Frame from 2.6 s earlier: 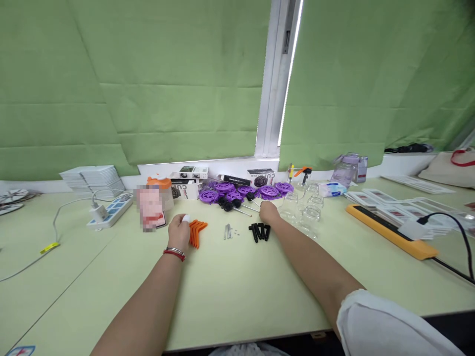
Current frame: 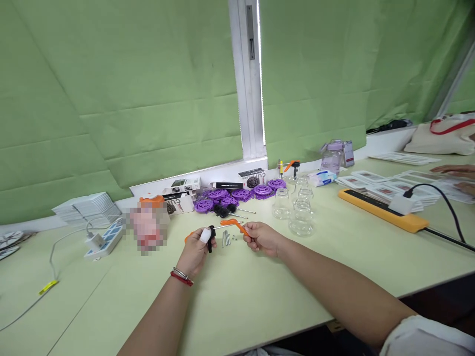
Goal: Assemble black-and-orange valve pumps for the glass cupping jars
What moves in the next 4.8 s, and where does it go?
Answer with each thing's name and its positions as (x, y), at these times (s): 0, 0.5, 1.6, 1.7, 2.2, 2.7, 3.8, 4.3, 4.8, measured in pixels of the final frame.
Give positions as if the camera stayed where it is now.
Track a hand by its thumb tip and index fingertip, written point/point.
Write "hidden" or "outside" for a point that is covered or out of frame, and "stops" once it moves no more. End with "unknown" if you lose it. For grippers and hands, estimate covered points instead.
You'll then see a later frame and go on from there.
black pump head with metal rod: (211, 235) (213, 237) (216, 245) (212, 243) (199, 235) (200, 237) (219, 247) (229, 248) (229, 249)
orange pump lever: (235, 224) (232, 229) (229, 241) (225, 239) (210, 228) (211, 230) hidden (229, 241) (229, 242)
left hand: (211, 228)/(213, 233) (225, 243)/(223, 230) (215, 231)/(223, 235) (210, 229)/(218, 233) (195, 225)/(200, 229) (197, 225)/(203, 229) (219, 229)/(224, 236) (225, 233)/(232, 240) (226, 233)/(232, 240)
right hand: (243, 230)/(245, 232) (238, 236)/(238, 236) (232, 243)/(235, 248) (235, 239)/(238, 243) (223, 259)/(217, 246) (223, 281)/(215, 270) (225, 244)/(218, 245) (229, 226)/(228, 225) (227, 229)/(225, 228)

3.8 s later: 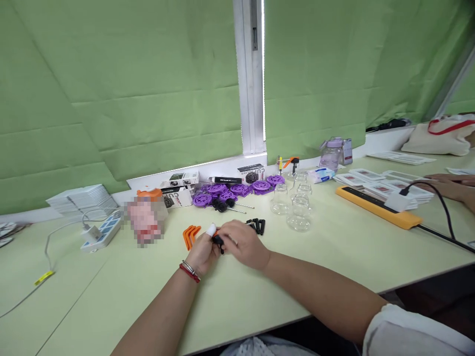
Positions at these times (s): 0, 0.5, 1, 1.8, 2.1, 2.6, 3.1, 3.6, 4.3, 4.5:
black pump head with metal rod: (217, 240) (227, 242) (227, 242) (223, 240) (227, 243) (223, 240) (216, 234) (213, 234) (213, 230) (213, 230)
orange pump lever: hidden (227, 235) (227, 236) (218, 236) (221, 241) (228, 229) (219, 223) (217, 221) stops
black nozzle tube: (263, 226) (263, 226) (263, 226) (263, 226) (263, 226) (262, 227) (262, 227) (251, 213) (235, 234) (232, 236)
left hand: (217, 223)/(222, 230) (224, 226)/(231, 234) (224, 227)/(230, 234) (217, 224)/(222, 230) (222, 233)/(226, 242) (226, 237)/(229, 236) (220, 229)/(220, 230) (218, 227)/(218, 228) stops
right hand: (223, 238)/(216, 239) (228, 220)/(227, 219) (226, 223)/(224, 222) (225, 245)/(216, 235) (229, 244)/(220, 243) (236, 220)/(236, 212) (265, 224)/(265, 222) (253, 217)/(254, 216) (234, 238)/(231, 238) (236, 238)/(234, 244)

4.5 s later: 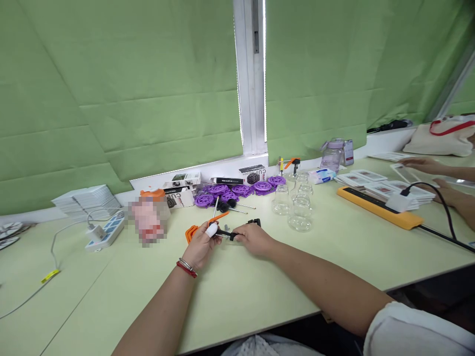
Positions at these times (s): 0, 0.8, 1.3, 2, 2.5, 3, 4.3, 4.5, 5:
black pump head with metal rod: (216, 229) (215, 230) (216, 230) (216, 231) (218, 218) (222, 218) (223, 222) (224, 222) (218, 229)
black nozzle tube: (234, 235) (231, 237) (232, 236) (230, 239) (233, 239) (234, 245) (234, 247) (234, 247) (226, 243)
left hand: (218, 225)/(219, 224) (228, 237)/(222, 227) (228, 238)/(222, 228) (227, 237)/(221, 224) (233, 237)/(217, 213) (238, 254)/(220, 208) (241, 255)/(223, 210) (239, 255)/(224, 210) (232, 249)/(220, 212)
right hand: (238, 237)/(236, 244) (236, 239)/(235, 247) (237, 239)/(232, 244) (233, 243)/(222, 235) (229, 232)/(225, 230) (232, 238)/(222, 236) (231, 236)/(224, 240) (230, 237)/(221, 239) (239, 225)/(235, 224)

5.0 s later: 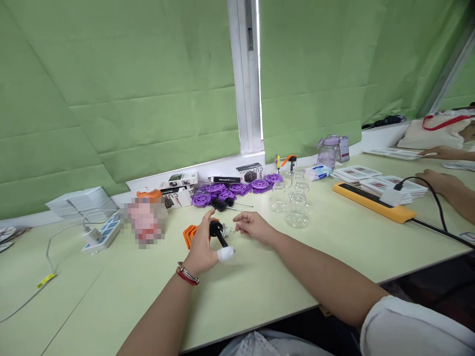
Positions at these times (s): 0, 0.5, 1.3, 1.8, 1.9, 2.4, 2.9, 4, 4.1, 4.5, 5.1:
black pump head with metal rod: (215, 228) (222, 242) (222, 249) stops
small metal fastener: hidden (235, 231) (223, 230) (224, 230) (224, 230) (225, 234) stops
left hand: (230, 248)/(216, 211) (219, 231)/(224, 226) (221, 231)/(228, 233) (220, 232)/(228, 238) (220, 232)/(227, 238) (223, 235)/(226, 239) stops
right hand: (236, 224)/(233, 223) (235, 233)/(238, 236) (225, 236)/(223, 234) (224, 240)/(221, 240) (224, 241)/(221, 242) (223, 243)/(222, 243) (223, 245)/(223, 241) stops

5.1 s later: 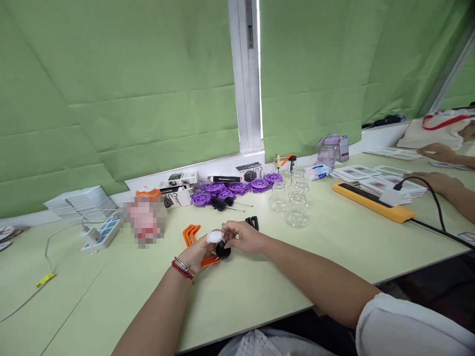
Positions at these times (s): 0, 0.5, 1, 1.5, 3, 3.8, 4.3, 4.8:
left hand: (223, 235)/(227, 237) (222, 235)/(226, 238) (222, 233)/(227, 239) (222, 234)/(229, 237) (219, 233)/(228, 237) (220, 233)/(226, 238) (219, 232)/(226, 238) (214, 224)/(227, 234)

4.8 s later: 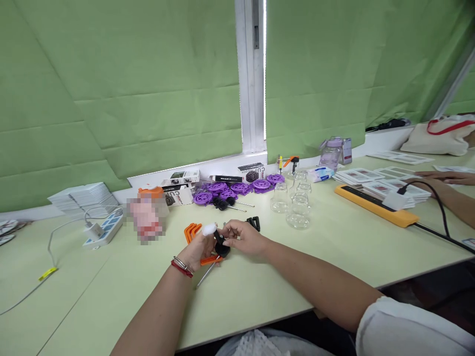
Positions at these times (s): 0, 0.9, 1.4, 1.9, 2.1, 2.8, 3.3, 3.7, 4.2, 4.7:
black pump head with metal rod: (221, 247) (219, 219) (199, 225) (170, 243) stops
orange pump lever: (210, 260) (227, 229) (209, 218) (182, 230) (179, 232) stops
black nozzle tube: hidden (222, 244) (215, 243) (188, 247) (185, 248) (181, 247) stops
orange pump lever: hidden (199, 234) (199, 234) (199, 234) (199, 234) (213, 234) (221, 239) (220, 226) (227, 230) (224, 227)
left hand: (216, 223)/(229, 233) (231, 251)/(218, 216) (207, 223)/(202, 219) (176, 236)/(173, 237) (176, 239)/(172, 238) (212, 237)/(211, 230) (213, 239)/(219, 238) (211, 231)/(217, 229) (225, 234)/(228, 225) (219, 232)/(222, 225)
right hand: (223, 243)/(225, 237) (228, 231)/(233, 229) (234, 227)/(230, 223) (253, 211)/(251, 207) (252, 212)/(250, 208) (251, 214)/(248, 211) (252, 214)/(249, 209) (248, 212)/(246, 210) (236, 226)/(230, 229) (253, 205)/(249, 205)

